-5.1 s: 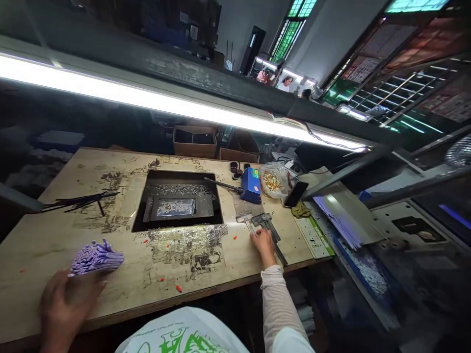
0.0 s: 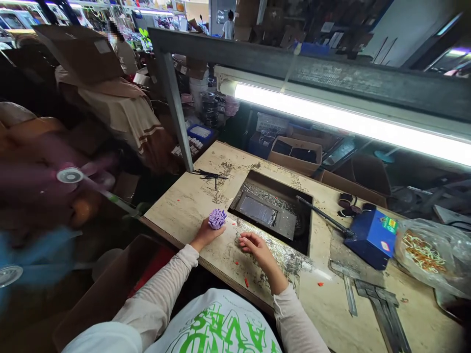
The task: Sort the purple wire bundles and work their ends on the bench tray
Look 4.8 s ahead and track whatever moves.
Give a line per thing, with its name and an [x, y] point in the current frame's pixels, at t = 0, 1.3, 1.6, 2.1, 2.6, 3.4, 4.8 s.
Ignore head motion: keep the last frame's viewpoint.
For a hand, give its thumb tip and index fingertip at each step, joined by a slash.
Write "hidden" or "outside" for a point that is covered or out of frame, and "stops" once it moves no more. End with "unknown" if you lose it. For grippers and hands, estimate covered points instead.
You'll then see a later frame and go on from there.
purple wire bundle: [216, 220] [263, 207] [256, 204] [250, 201] [249, 202] [251, 200] [231, 228]
left hand: [227, 229]/[225, 223] [207, 226]/[203, 214] [208, 224]/[205, 214] [207, 224]/[204, 215] [207, 224]/[204, 215] [207, 224]/[204, 215] [243, 240]/[242, 228]
right hand: [243, 238]/[241, 237] [274, 203]/[276, 205] [260, 198]/[264, 198] [252, 196]/[256, 194] [251, 195]/[255, 194] [253, 195]/[256, 193] [236, 230]/[232, 237]

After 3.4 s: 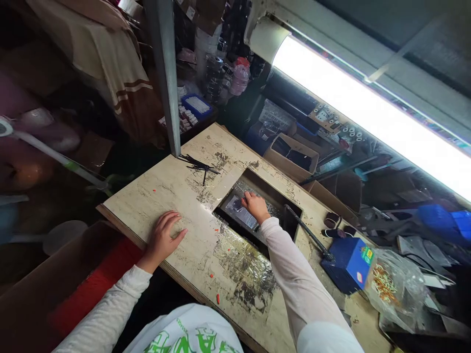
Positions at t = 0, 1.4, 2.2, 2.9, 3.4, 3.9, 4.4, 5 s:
purple wire bundle: [239, 204] [213, 244] [212, 238] [220, 260] [203, 243] [215, 243] [232, 237] [254, 217]
left hand: [184, 229]/[183, 219] [225, 265]/[226, 246] [223, 252]/[220, 240] [233, 281]/[233, 261] [214, 256]/[216, 240] [232, 250]/[230, 238] [248, 244]/[247, 236] [194, 231]/[190, 216]
right hand: [243, 199]/[246, 197] [219, 245]/[212, 251] [202, 258]/[208, 240] [204, 292]/[205, 277] [216, 262]/[217, 246] [233, 255]/[225, 246] [256, 245]/[248, 248] [261, 211]/[264, 212]

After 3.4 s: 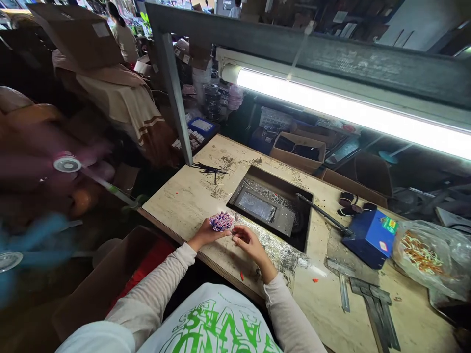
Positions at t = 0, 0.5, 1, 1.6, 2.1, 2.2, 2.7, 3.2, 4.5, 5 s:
purple wire bundle: [221, 224] [230, 220] [244, 216] [265, 205] [262, 202] [261, 201] [261, 201] [257, 212] [233, 224] [248, 239]
left hand: [231, 232]/[231, 221] [243, 221]/[242, 215] [255, 215]/[257, 213] [212, 219]/[208, 206] unknown
right hand: [234, 238]/[234, 228] [246, 229]/[239, 225] [265, 220]/[260, 225] [270, 198]/[273, 199] [265, 196]/[268, 196] [264, 195]/[268, 196] [264, 195]/[268, 195] [259, 215]/[263, 218] [231, 242]/[236, 227] [233, 259]/[231, 250]

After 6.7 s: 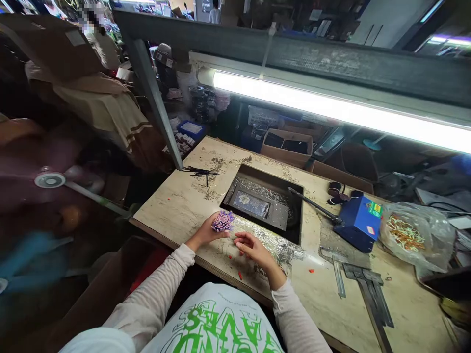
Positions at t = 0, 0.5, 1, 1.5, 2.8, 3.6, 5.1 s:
purple wire bundle: [222, 223] [236, 229] [238, 245] [238, 250] [270, 262] [306, 299] outside
left hand: [230, 235]/[228, 216] [246, 245]/[245, 231] [251, 266]/[246, 256] [246, 275]/[232, 268] [281, 284]/[277, 264] [335, 325]/[328, 301] outside
right hand: [238, 243]/[236, 236] [226, 252]/[223, 240] [225, 268]/[225, 262] [216, 278]/[218, 276] [275, 283]/[274, 268] [288, 315]/[286, 304] [329, 346]/[330, 339]

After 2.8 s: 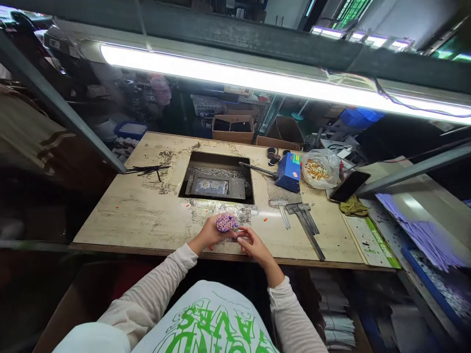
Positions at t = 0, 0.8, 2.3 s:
purple wire bundle: [227, 225] [254, 237] [306, 249]
left hand: [237, 237]/[234, 223] [270, 242]/[268, 231] [331, 263]/[320, 254]
right hand: [236, 240]/[236, 230] [246, 256]/[245, 249] [278, 263]/[279, 258]

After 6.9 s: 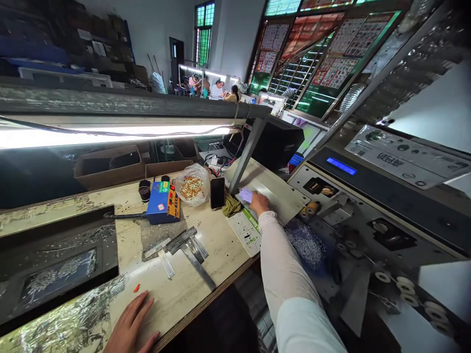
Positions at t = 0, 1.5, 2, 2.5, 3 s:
purple wire bundle: [247, 196] hidden outside outside outside
left hand: [153, 330]/[154, 299] [150, 331]/[152, 301] outside/[106, 326] outside outside

